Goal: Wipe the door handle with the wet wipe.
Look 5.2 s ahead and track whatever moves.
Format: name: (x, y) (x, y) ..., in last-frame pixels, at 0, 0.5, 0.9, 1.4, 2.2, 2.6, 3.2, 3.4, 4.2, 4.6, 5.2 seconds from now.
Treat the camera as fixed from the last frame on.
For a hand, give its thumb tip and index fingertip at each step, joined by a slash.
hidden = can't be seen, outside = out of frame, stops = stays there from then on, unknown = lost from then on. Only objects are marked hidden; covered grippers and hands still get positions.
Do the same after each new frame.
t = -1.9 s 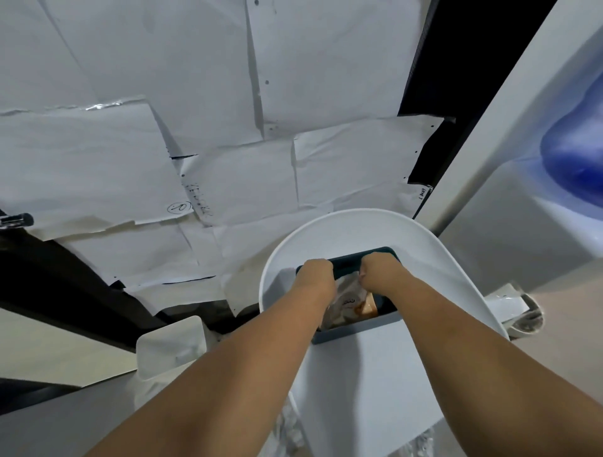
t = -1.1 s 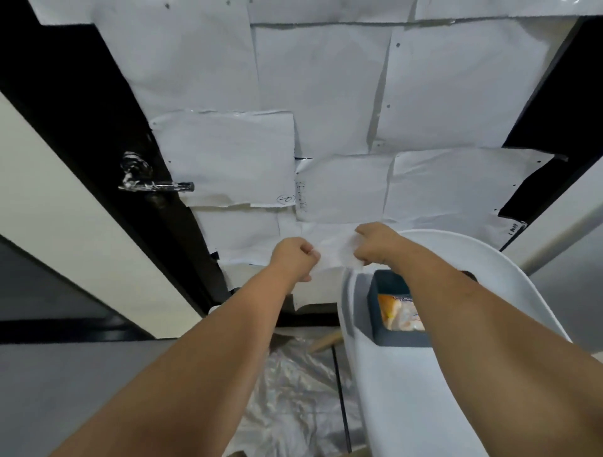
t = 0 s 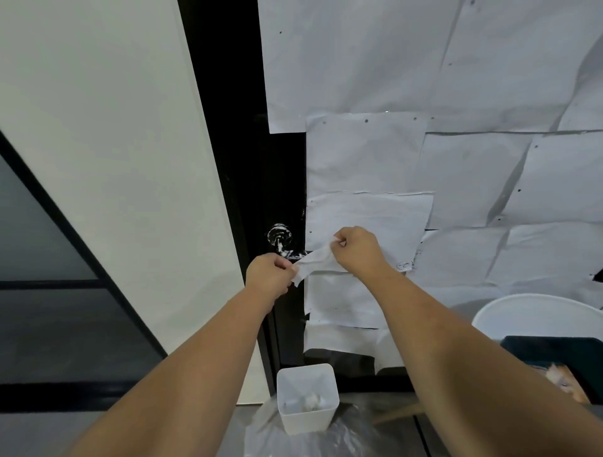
white wet wipe: (318, 261) (307, 265) (307, 259) (306, 260) (307, 258) (308, 259) (319, 263) (320, 262) (318, 257) (300, 258) (286, 253)
left hand: (292, 266)/(291, 268) (268, 238)/(272, 230) (246, 212)/(227, 178) (241, 207)/(215, 153) (236, 209)/(213, 153) (232, 209)/(213, 153) (234, 210)/(214, 153) (232, 210)/(214, 152) stops
right hand: (339, 241)/(335, 244) (314, 248)/(324, 248) (324, 255)/(310, 245) (325, 259)/(316, 259) (331, 259)/(318, 259) (336, 264)/(322, 266) (339, 258)/(333, 268) (334, 258)/(332, 255) (339, 256)/(327, 249) (320, 261)/(311, 256) (311, 260)/(299, 258)

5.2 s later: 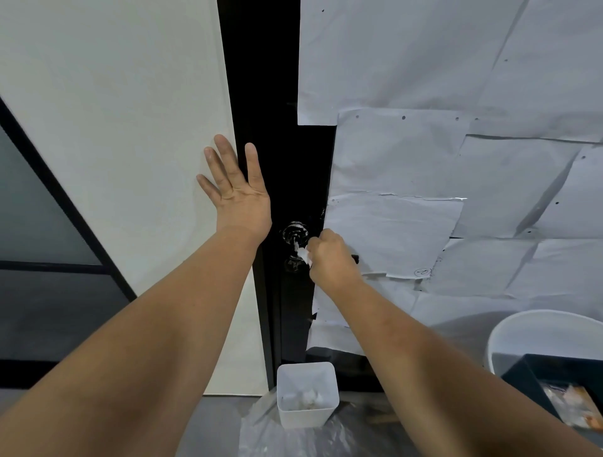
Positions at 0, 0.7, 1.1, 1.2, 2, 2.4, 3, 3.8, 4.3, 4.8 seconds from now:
white wet wipe: (303, 253) (294, 254) (292, 251) (293, 244) (289, 254) (296, 256) (296, 255) (289, 253) stops
left hand: (246, 206)/(238, 142) (246, 206)/(239, 143) (243, 207)/(241, 147) (243, 206)/(243, 146) (241, 208)/(241, 148) (254, 209)/(243, 147) (262, 186)/(231, 142) (253, 195)/(232, 140) (263, 177)/(235, 133) (251, 100)/(227, 58)
right hand: (329, 263)/(317, 260) (314, 263)/(301, 262) (308, 256)/(294, 251) (312, 255)/(295, 245) (313, 266)/(298, 259) (326, 271)/(313, 267) (326, 267)/(313, 264) (315, 266)/(297, 263) (312, 259)/(297, 249) (301, 262)/(292, 258)

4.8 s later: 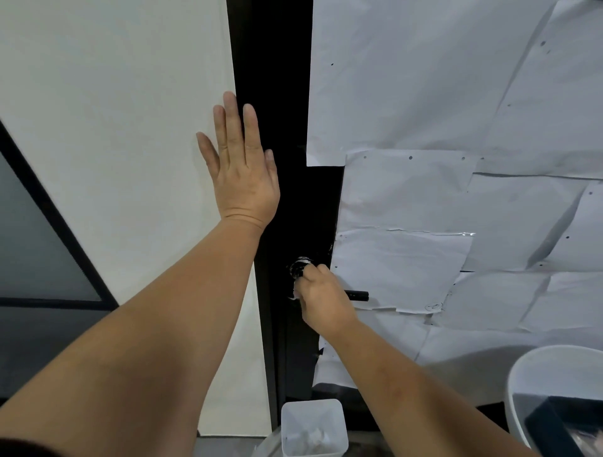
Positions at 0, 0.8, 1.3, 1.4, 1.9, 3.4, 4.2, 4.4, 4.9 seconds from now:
white wet wipe: (297, 288) (300, 286) (334, 287) (342, 290) (360, 294) hidden (307, 285) (296, 287) (304, 285)
right hand: (310, 300)/(300, 296) (320, 304)/(302, 295) (357, 317)/(341, 298) (364, 319)/(348, 301) (370, 301)/(365, 294) (306, 313)/(300, 306) (326, 306)/(310, 296) (318, 306)/(305, 302) (322, 309)/(310, 301)

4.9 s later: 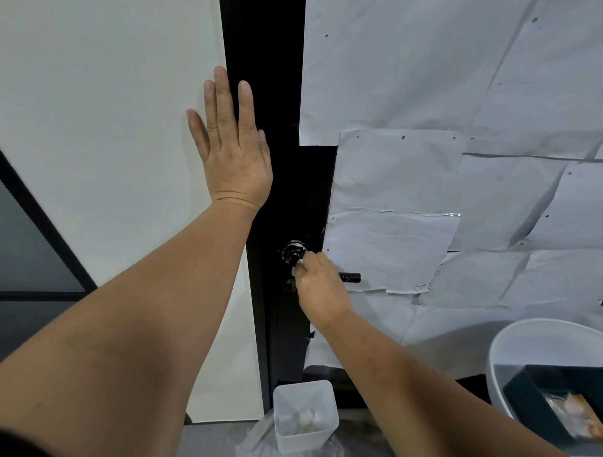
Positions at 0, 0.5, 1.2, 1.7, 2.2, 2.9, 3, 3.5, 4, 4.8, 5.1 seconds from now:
white wet wipe: (297, 268) (299, 269) (301, 269) (291, 256) (299, 255) (292, 254) (295, 254) (297, 260) (290, 272) (291, 267) (297, 268)
left hand: (251, 125)/(232, 84) (251, 126)/(233, 83) (250, 126)/(232, 84) (251, 126)/(233, 85) (250, 128)/(233, 86) (251, 127)/(234, 86) (250, 127)/(234, 86) (251, 127)/(235, 85) (251, 125)/(233, 85) (262, 184)/(241, 146) (263, 204)/(242, 168)
right hand: (315, 291)/(303, 284) (315, 285)/(304, 277) (323, 287)/(306, 273) (289, 272)/(291, 266) (305, 264)/(301, 277) (284, 267)/(295, 269) (292, 265)/(299, 272) (308, 274)/(301, 275) (311, 292)/(302, 285) (306, 282)/(298, 278) (293, 276)/(292, 276)

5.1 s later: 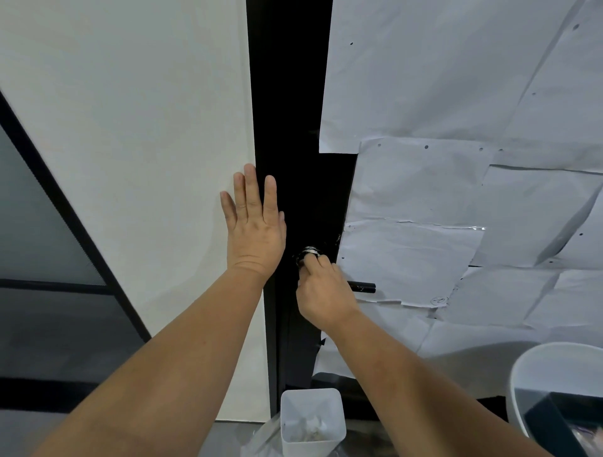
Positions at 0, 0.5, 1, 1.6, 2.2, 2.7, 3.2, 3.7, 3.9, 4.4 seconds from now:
white wet wipe: (311, 275) (321, 277) (331, 278) (325, 278) (329, 279) (332, 279) (335, 279) hidden hidden hidden
right hand: (306, 282)/(305, 283) (306, 288)/(304, 293) (353, 297)/(339, 285) (335, 289)/(330, 285) (376, 312)/(364, 296) (350, 297)/(340, 284) (356, 296)/(345, 290) (317, 280)/(308, 279) (315, 299)/(307, 301) (364, 311)/(350, 295)

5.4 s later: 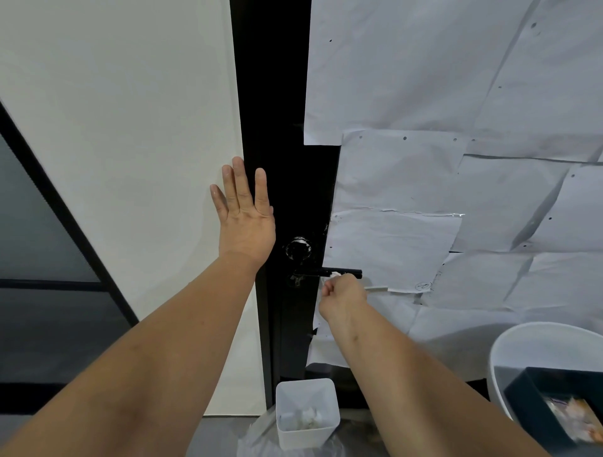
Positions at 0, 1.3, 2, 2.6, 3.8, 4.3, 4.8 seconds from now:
white wet wipe: (334, 276) (301, 268) (301, 262) (303, 262) (301, 237) (299, 241) (303, 242)
left hand: (267, 202)/(247, 166) (271, 206)/(251, 166) (275, 250)/(281, 237) (292, 267)/(293, 267) (291, 239)/(299, 230) (279, 248)/(287, 247) (285, 249)/(291, 248)
right hand: (333, 286)/(332, 280) (325, 282)/(311, 275) (311, 262)/(307, 252) (322, 265)/(312, 256) (330, 273)/(316, 263) stops

